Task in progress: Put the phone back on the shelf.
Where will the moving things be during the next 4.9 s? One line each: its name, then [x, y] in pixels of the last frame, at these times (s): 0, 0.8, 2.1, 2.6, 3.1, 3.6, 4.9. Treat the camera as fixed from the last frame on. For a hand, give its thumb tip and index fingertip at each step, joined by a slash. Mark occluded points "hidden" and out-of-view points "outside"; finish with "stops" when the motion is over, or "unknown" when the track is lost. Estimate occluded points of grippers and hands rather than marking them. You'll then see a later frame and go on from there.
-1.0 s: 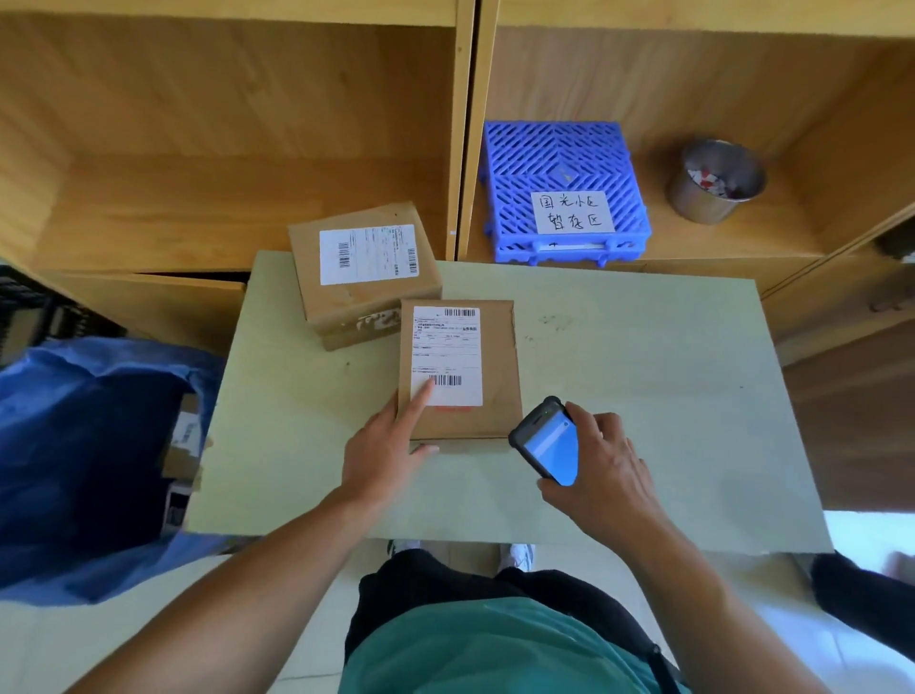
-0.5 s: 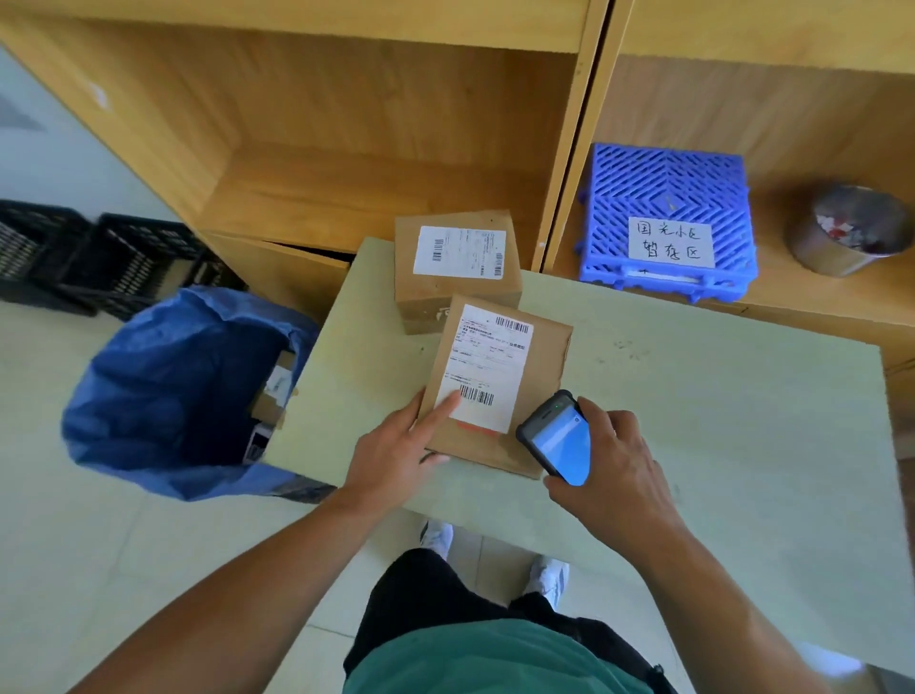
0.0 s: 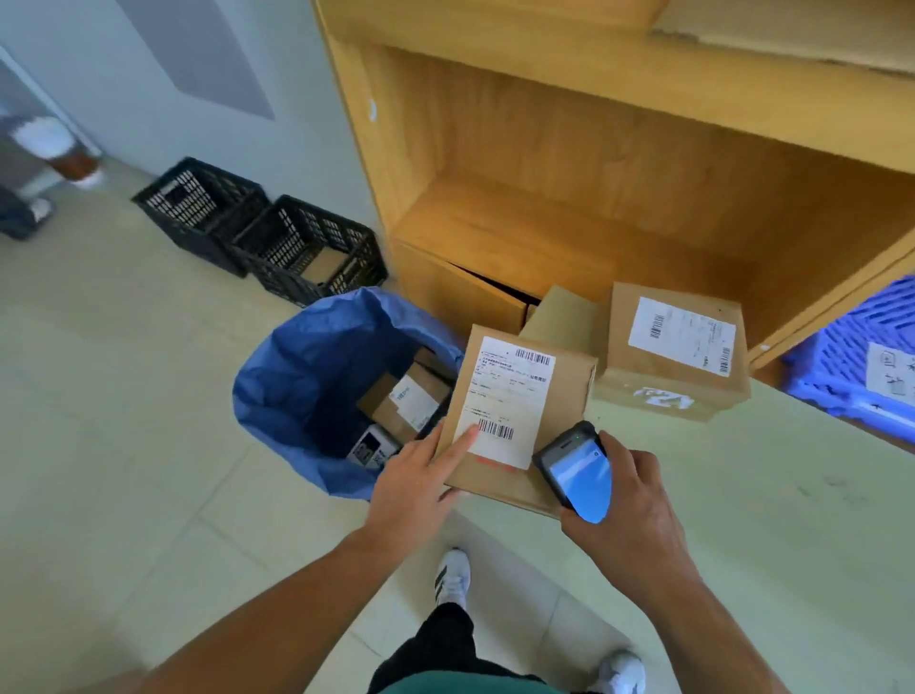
black handheld phone with blue screen: [578, 471] [422, 391] [786, 447] [752, 429] [632, 401] [480, 369] [728, 436]
flat cardboard box with shipping label: [518, 418] [352, 411] [352, 411] [352, 411] [352, 411] [352, 411] hidden
taller cardboard box with label and white print: [675, 351] [675, 351] [676, 340] [636, 356] [535, 334] [368, 328] hidden
left hand: [464, 501]/[473, 423] [277, 410]/[276, 357] [643, 389]/[657, 328] [583, 376]/[607, 335] [475, 356]/[502, 312] [320, 368]/[325, 320] [527, 328]/[531, 274]
right hand: [567, 515]/[600, 437] [407, 427]/[443, 359] [762, 472]/[824, 431] [732, 459]/[785, 408] [622, 440]/[653, 374] [465, 400]/[504, 337] [689, 459]/[787, 412]

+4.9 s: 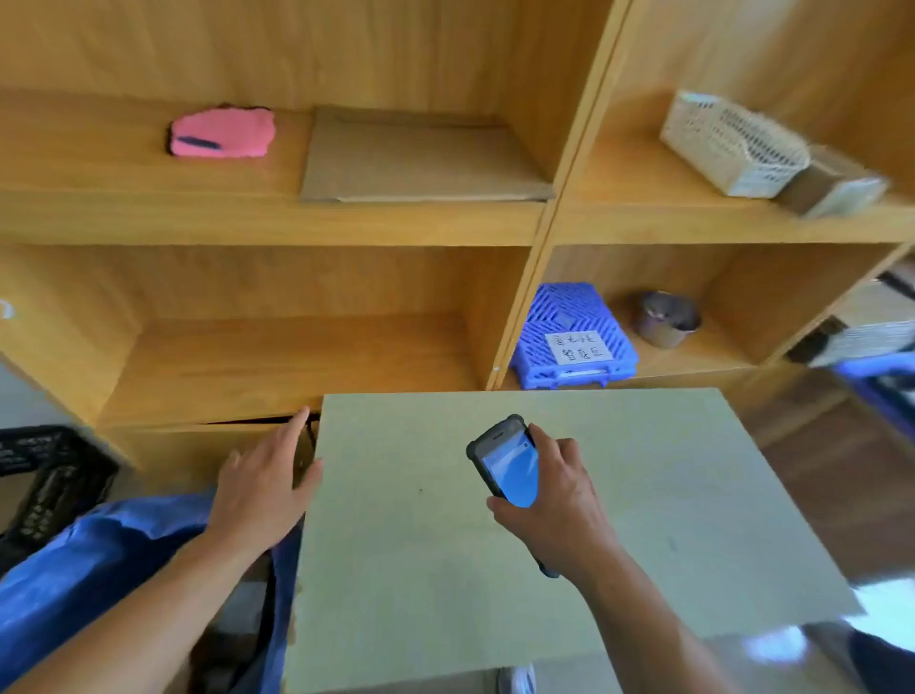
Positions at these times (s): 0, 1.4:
black handheld phone with blue screen: [508, 462] [642, 165]
left hand: [322, 458]/[301, 407] [603, 169]/[598, 119]
right hand: [494, 497]/[528, 424] [629, 173]/[651, 136]

